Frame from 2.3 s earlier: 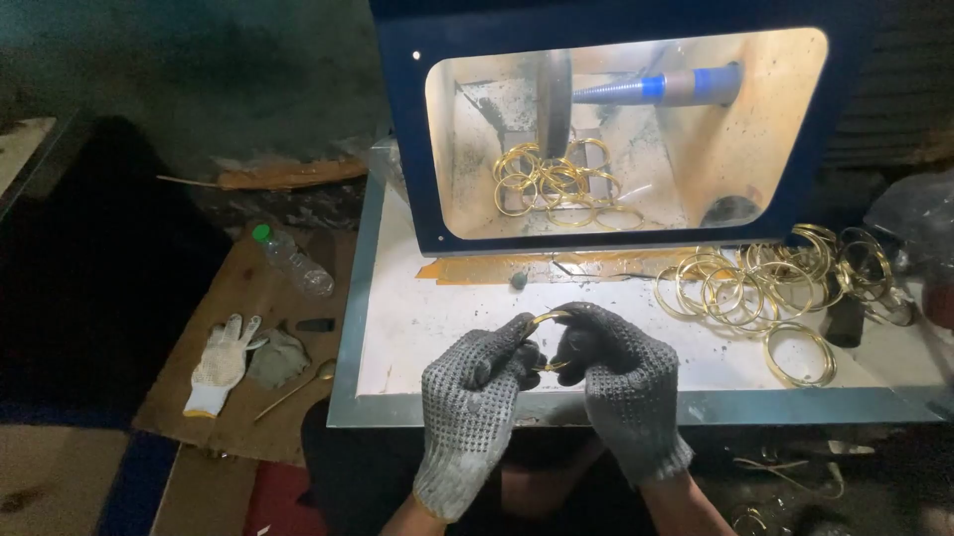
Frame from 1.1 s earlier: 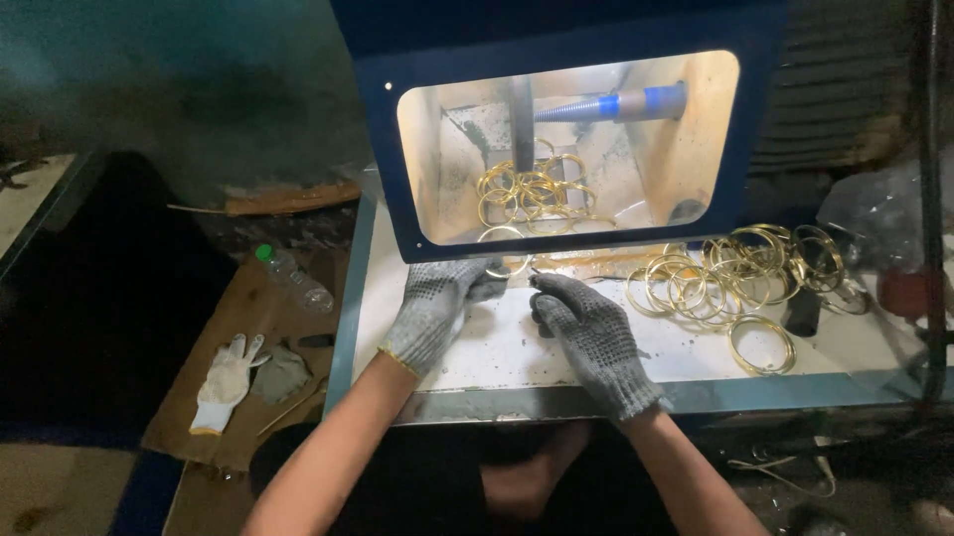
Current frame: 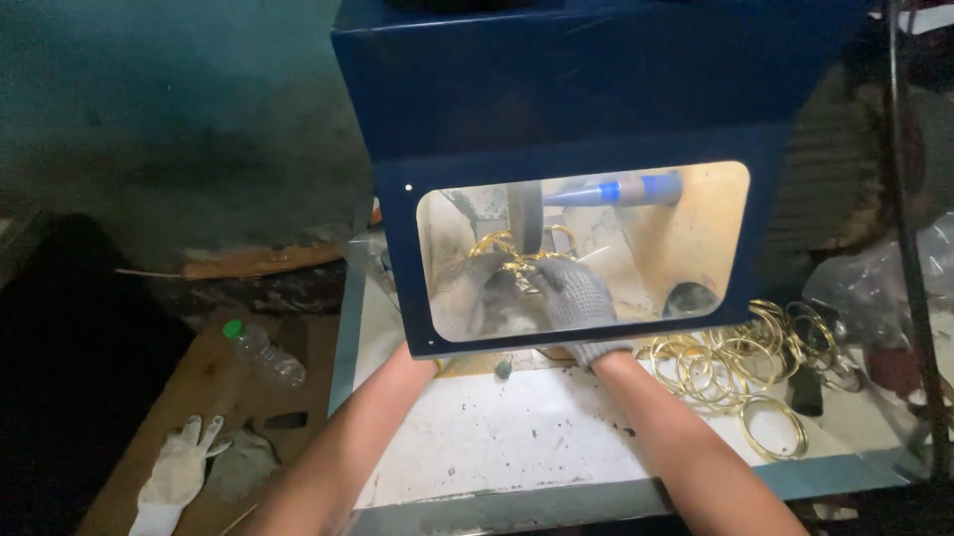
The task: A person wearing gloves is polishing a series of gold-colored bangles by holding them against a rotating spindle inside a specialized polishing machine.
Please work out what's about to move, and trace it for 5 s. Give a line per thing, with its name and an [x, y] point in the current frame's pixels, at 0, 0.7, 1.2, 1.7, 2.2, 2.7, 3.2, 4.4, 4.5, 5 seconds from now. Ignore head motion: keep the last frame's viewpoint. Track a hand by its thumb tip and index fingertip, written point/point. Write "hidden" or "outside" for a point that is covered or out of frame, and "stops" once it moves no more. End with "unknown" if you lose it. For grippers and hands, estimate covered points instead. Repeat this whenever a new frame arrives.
left hand: [505, 256]/[502, 256] [499, 245]/[509, 230] [496, 249]/[504, 232] [491, 259]/[497, 242] [495, 252]/[500, 244] [507, 260]/[503, 231] [517, 264]/[506, 246] stops
right hand: [532, 272]/[532, 265] [511, 270]/[526, 264] [526, 260]/[534, 256] [528, 257]/[534, 255] [524, 257]/[531, 256] [528, 271]/[532, 268] [539, 269]/[542, 266] [525, 263]/[531, 262] [510, 266]/[520, 265] [518, 262]/[527, 268]

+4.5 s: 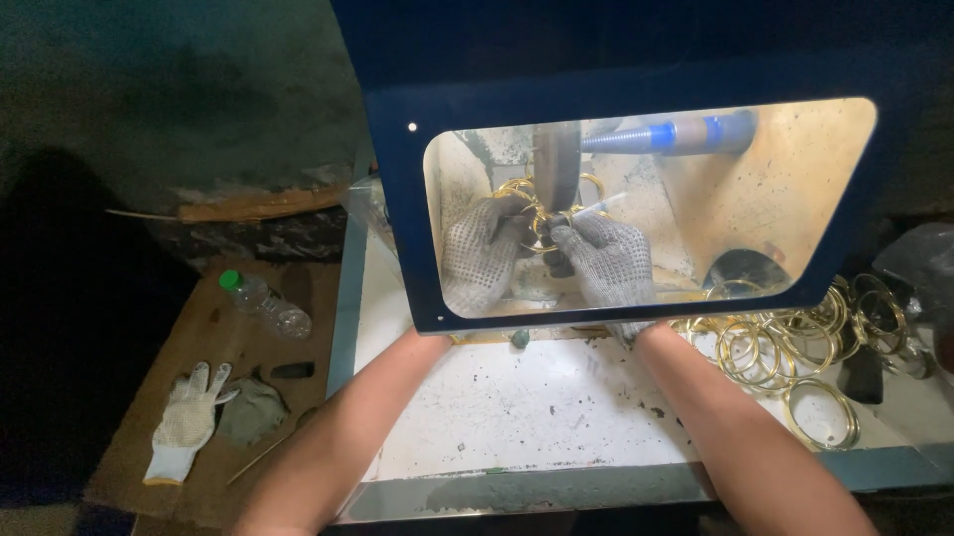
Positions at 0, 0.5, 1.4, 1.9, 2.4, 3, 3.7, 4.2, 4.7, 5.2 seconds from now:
gold bangle: [544, 231] [540, 230] [532, 229] [543, 225] [546, 227] [540, 227] [530, 229] [525, 222] [509, 228] [515, 225]
green polishing compound lump: [520, 338] [520, 338] [520, 338] [520, 338] [520, 338] [520, 338] [520, 338] [520, 338] [532, 300] [544, 263]
left hand: [522, 208]/[529, 199] [517, 210]/[528, 198] [508, 192]/[516, 180] [541, 208]/[530, 188] [535, 205]/[534, 192] [533, 227]/[530, 226] [512, 222]/[513, 212] [494, 233]/[494, 207] [472, 224]/[466, 199] [440, 261]/[440, 240]
right hand: [536, 225]/[548, 224] [545, 218]/[553, 225] [543, 218]/[556, 226] [549, 224]/[555, 204] [551, 247]/[560, 216] [561, 203]/[561, 212] [555, 215]/[553, 222] [543, 209]/[549, 250] [514, 316]/[510, 312] [506, 324]/[494, 320]

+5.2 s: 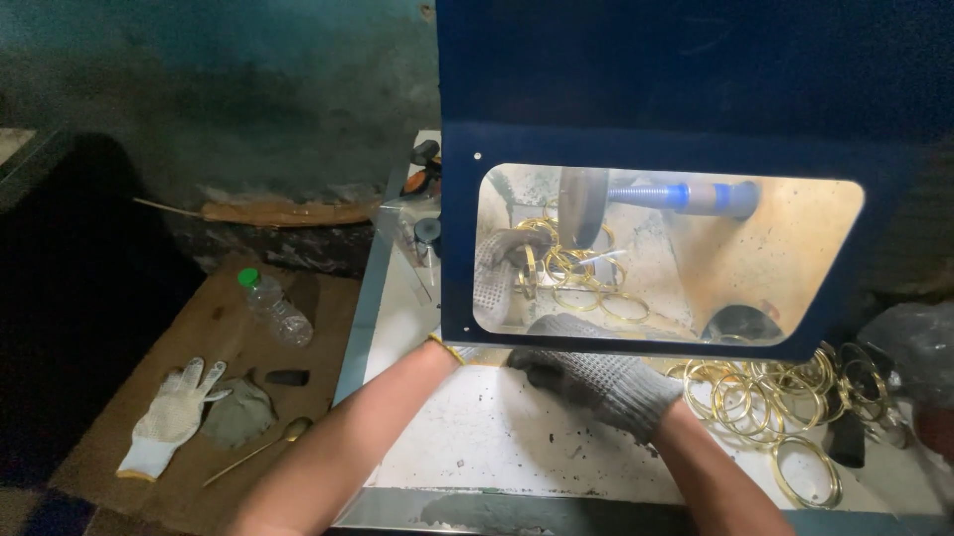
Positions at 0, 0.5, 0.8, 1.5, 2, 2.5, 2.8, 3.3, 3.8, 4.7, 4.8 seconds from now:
gold bangle: [529, 270] [533, 264] [535, 265] [534, 264] [537, 267] [558, 272] [567, 278] [553, 276] [545, 273] [551, 263] [558, 269]
green polishing compound lump: [557, 309] [571, 277] [583, 255] [584, 259] [561, 322] [539, 380] stops
left hand: [454, 295]/[457, 274] [450, 308]/[459, 289] [452, 318]/[464, 301] [512, 253]/[534, 239] [512, 244]/[540, 235] [557, 261]/[556, 246] [555, 281]/[553, 263] [550, 264]/[550, 247] [540, 241]/[541, 238] [527, 271]/[538, 239] [537, 273]/[544, 238]
right hand: [517, 362]/[506, 356] [540, 281]/[558, 257] [532, 255]/[557, 237] [550, 246]/[595, 223] [522, 363]/[527, 339] [550, 298]/[552, 299] [568, 287]/[572, 301] [570, 274]/[577, 279] [567, 267]/[568, 271] [550, 276]/[563, 286] [551, 289]/[559, 295]

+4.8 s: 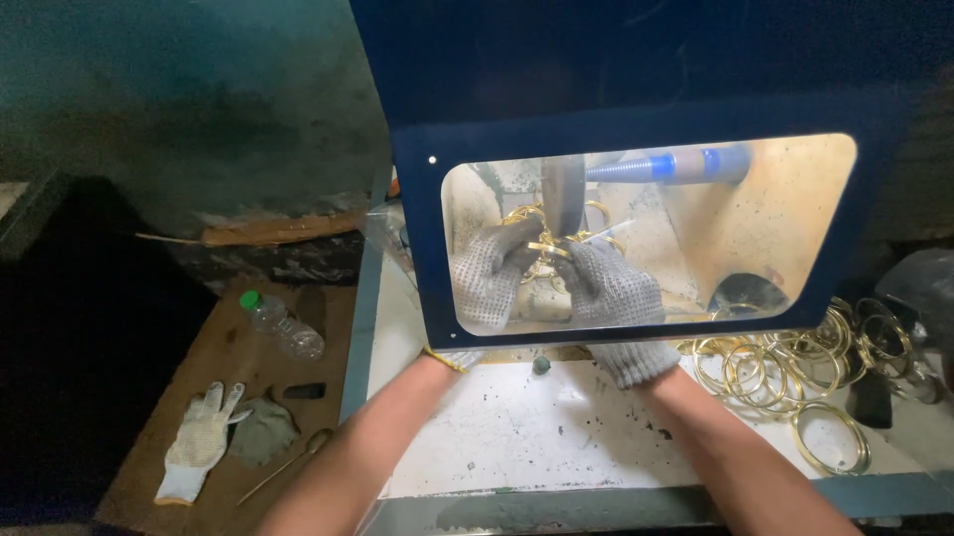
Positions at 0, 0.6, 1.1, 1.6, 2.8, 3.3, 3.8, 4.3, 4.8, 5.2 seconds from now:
gold bangle: [549, 253] [559, 249] [547, 260] [544, 256] [548, 256] [544, 258] [561, 270] stops
left hand: [527, 260]/[530, 223] [549, 252]/[544, 225] [521, 254]/[520, 232] [513, 239]/[518, 221] [522, 242]/[527, 226] [511, 240]/[517, 225] [534, 259]/[533, 253] [546, 271]/[547, 269] [546, 264]/[552, 255] [541, 265]/[551, 262]
right hand: [545, 274]/[554, 279] [558, 251]/[560, 246] [557, 241]/[574, 245] [557, 249]/[561, 239] [554, 250]/[563, 254] [562, 247]/[568, 248] [539, 296]/[549, 289] [540, 285]/[551, 279] [547, 276]/[555, 266] [529, 275]/[548, 266]

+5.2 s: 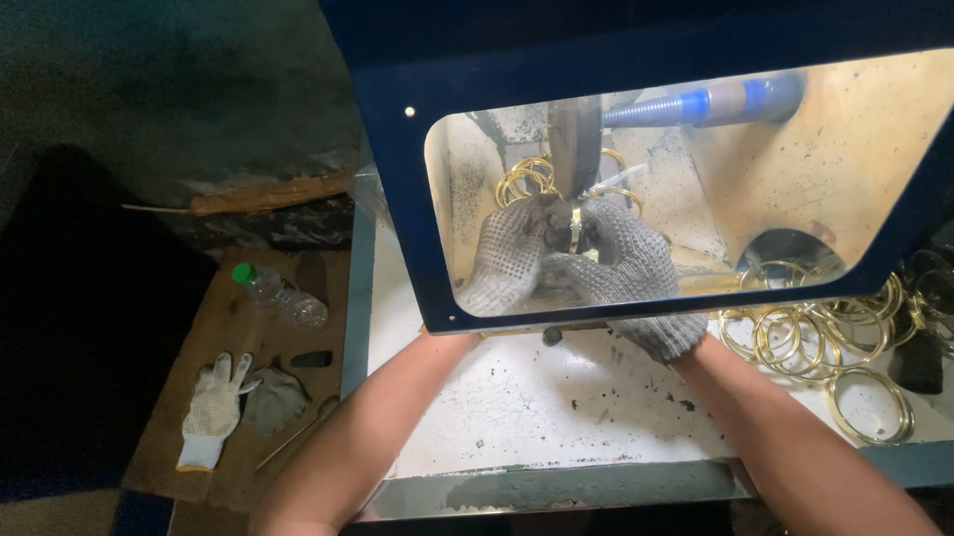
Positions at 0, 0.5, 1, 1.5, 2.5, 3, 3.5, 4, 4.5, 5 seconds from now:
gold bangle: [575, 229] [573, 225] [566, 223] [571, 223] [562, 224] [563, 208] [557, 217] [560, 218] [551, 212] [547, 216]
left hand: [547, 221]/[558, 217] [538, 225]/[544, 226] [544, 226]/[551, 223] [556, 218]/[563, 210] [576, 229]/[561, 197] [560, 215]/[552, 189] [536, 214]/[533, 200] [534, 202]/[534, 193] [540, 198]/[535, 181] [522, 212]/[538, 175]
right hand: [533, 235]/[554, 223] [539, 231]/[556, 214] [537, 229]/[551, 205] [535, 239]/[559, 226] [555, 250]/[555, 221] [569, 221]/[571, 209] [572, 211]/[584, 202] [564, 216]/[580, 204] [566, 211]/[578, 198] [580, 249]/[559, 217]

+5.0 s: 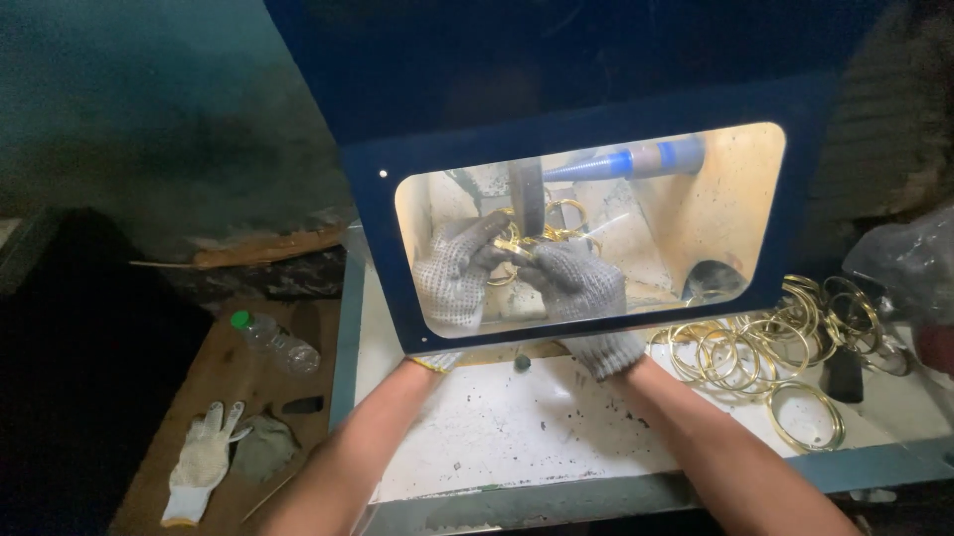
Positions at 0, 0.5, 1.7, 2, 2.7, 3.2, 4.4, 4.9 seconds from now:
gold bangle: [511, 255] [527, 268] [544, 259] [541, 259] [531, 269] stops
left hand: [489, 251]/[499, 220] [514, 245]/[504, 226] [533, 273]/[527, 248] [530, 258]/[527, 265] [526, 268]/[525, 263] [521, 270]/[524, 264] [510, 253]/[516, 238] [514, 267]/[522, 251]
right hand: [542, 283]/[524, 256] [500, 300]/[501, 287] [511, 275]/[518, 265] [514, 281]/[518, 270] [496, 277]/[512, 279] [504, 286]/[523, 288] [505, 298]/[520, 281] [507, 285]/[521, 276]

